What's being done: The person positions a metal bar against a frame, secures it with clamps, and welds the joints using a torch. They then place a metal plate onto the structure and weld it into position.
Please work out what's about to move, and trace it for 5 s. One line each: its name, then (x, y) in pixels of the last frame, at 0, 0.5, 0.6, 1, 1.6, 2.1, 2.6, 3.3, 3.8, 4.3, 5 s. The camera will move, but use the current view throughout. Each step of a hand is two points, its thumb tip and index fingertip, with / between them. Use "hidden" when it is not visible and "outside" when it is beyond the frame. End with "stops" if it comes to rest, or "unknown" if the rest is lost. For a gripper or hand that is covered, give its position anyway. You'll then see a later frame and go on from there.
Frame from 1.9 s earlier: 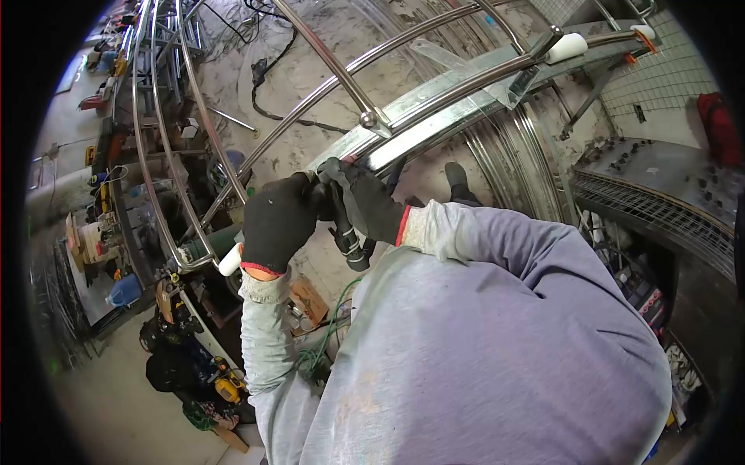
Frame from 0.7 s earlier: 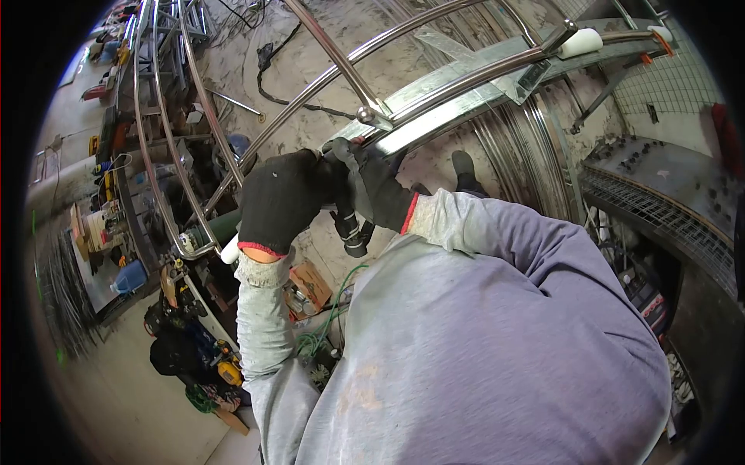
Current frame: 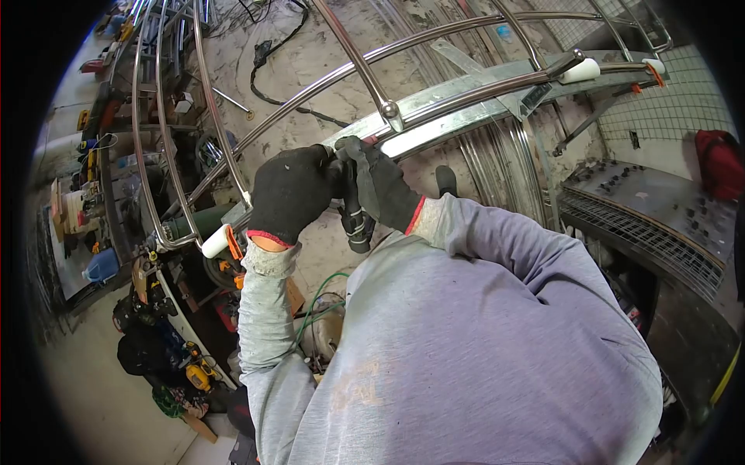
black TIG welding torch with pink nozzle: (350, 195) (359, 189) (362, 188) (368, 185) (370, 188) (371, 189) (371, 188) (370, 188) (369, 187) (369, 187) (359, 180)
left hand: (337, 167)/(326, 159) (342, 161)/(331, 158) (347, 160)/(337, 158) (350, 151)/(341, 161) (357, 158)/(345, 150) (340, 165)/(339, 180) (340, 162)/(339, 177) (344, 165)/(330, 162) (342, 165)/(339, 176) (341, 170)/(336, 167) (351, 204)/(349, 188)
right hand: (347, 149)/(344, 157) (356, 142)/(351, 153) (360, 137)/(353, 149) (362, 139)/(368, 142) (362, 137)/(360, 139) (363, 136)/(361, 150) (358, 137)/(354, 153) (360, 137)/(353, 153) (354, 139)/(354, 153) (354, 143)/(354, 155) (355, 132)/(345, 143)

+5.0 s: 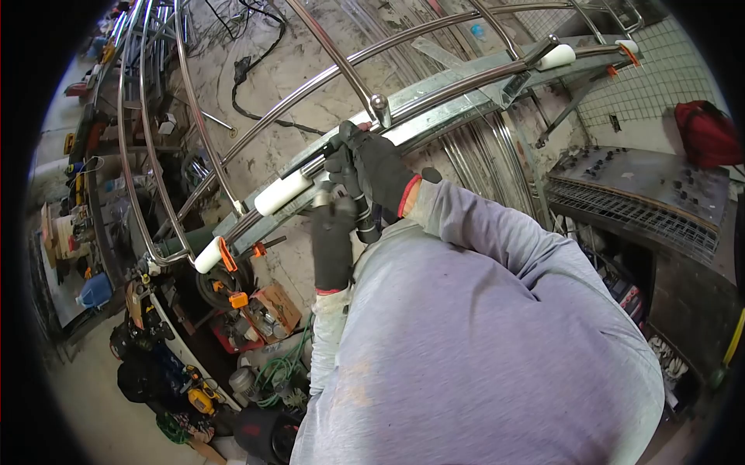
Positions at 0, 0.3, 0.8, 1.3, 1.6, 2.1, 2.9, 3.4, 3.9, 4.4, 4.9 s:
black TIG welding torch with pink nozzle: (350, 178) (342, 173) (336, 153) (335, 153) (335, 153) (347, 163) (360, 165) (363, 159) stops
left hand: (345, 202)/(341, 187) (346, 200)/(339, 185) (337, 192)/(315, 162) (332, 190)/(325, 178) (332, 188)/(328, 184) (349, 205)/(337, 181) (361, 193)/(343, 185) (355, 180)/(349, 171) (352, 178)/(349, 198) (349, 180)/(350, 195) (349, 181)/(352, 192)
right hand: (344, 131)/(334, 142) (349, 135)/(338, 141) (397, 94)/(383, 80) (390, 91)/(380, 79) (391, 96)/(378, 87) (368, 144)/(358, 155) (364, 155)/(361, 153) stops

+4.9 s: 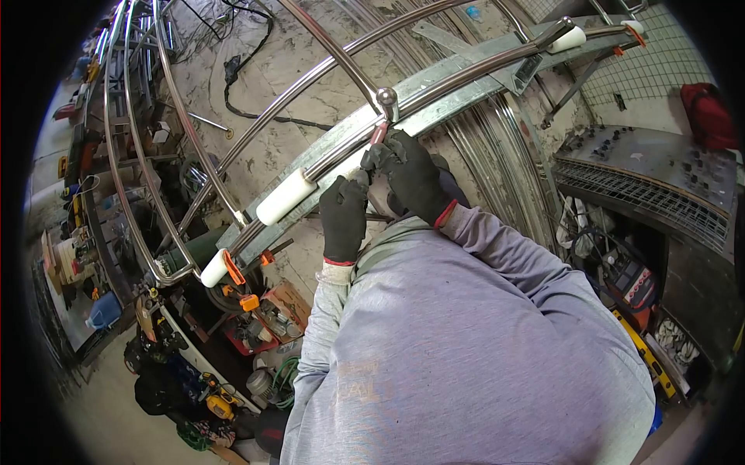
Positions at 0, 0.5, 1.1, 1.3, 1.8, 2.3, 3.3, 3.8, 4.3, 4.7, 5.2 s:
black TIG welding torch with pink nozzle: (371, 158) (371, 158) (372, 159) (367, 176) (356, 194) (368, 196) (346, 209) (259, 123) (296, 107) stops
left hand: (357, 183)/(361, 193) (358, 181)/(361, 194) (364, 181)/(356, 170) (361, 198)/(366, 195) (357, 212)/(360, 225) (323, 217)/(320, 199) (366, 239)/(371, 226) (280, 159)/(279, 146) (316, 142)/(291, 130) (319, 147)/(284, 138) (322, 145)/(288, 134)
right hand: (374, 151)/(374, 148) (377, 149)/(377, 145) (373, 152)/(371, 148) (370, 170)/(367, 164) (361, 198)/(359, 182) (365, 175)/(360, 180) (465, 100)/(437, 93) (391, 74)/(367, 82) (398, 76)/(374, 83) (348, 69)/(336, 83) (350, 86)/(342, 94)

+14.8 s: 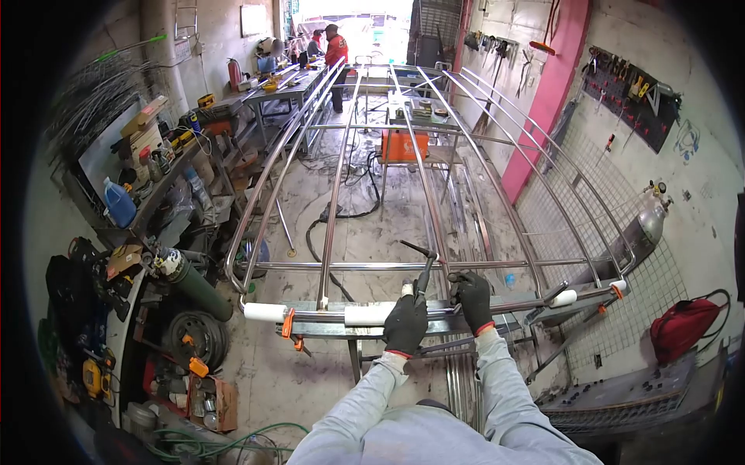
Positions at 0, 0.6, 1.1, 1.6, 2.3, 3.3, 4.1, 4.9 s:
black TIG welding torch with pink nozzle: (424, 277) (424, 277) (424, 277) (417, 274) (421, 317) (387, 310) (359, 261) (361, 263)
left hand: (421, 302)/(406, 283) (422, 303)/(407, 286) (422, 303)/(408, 287) (421, 302)/(415, 292) (432, 347)/(430, 339) (396, 335)/(397, 334) (364, 285)/(363, 282) (365, 288)/(361, 282)
right hand: (456, 284)/(450, 281) (461, 276)/(456, 291) (466, 275)/(458, 282) (446, 300)/(457, 295) (434, 348)/(433, 343) (495, 305)/(490, 303) (458, 278)/(450, 272) (455, 273)/(450, 277)

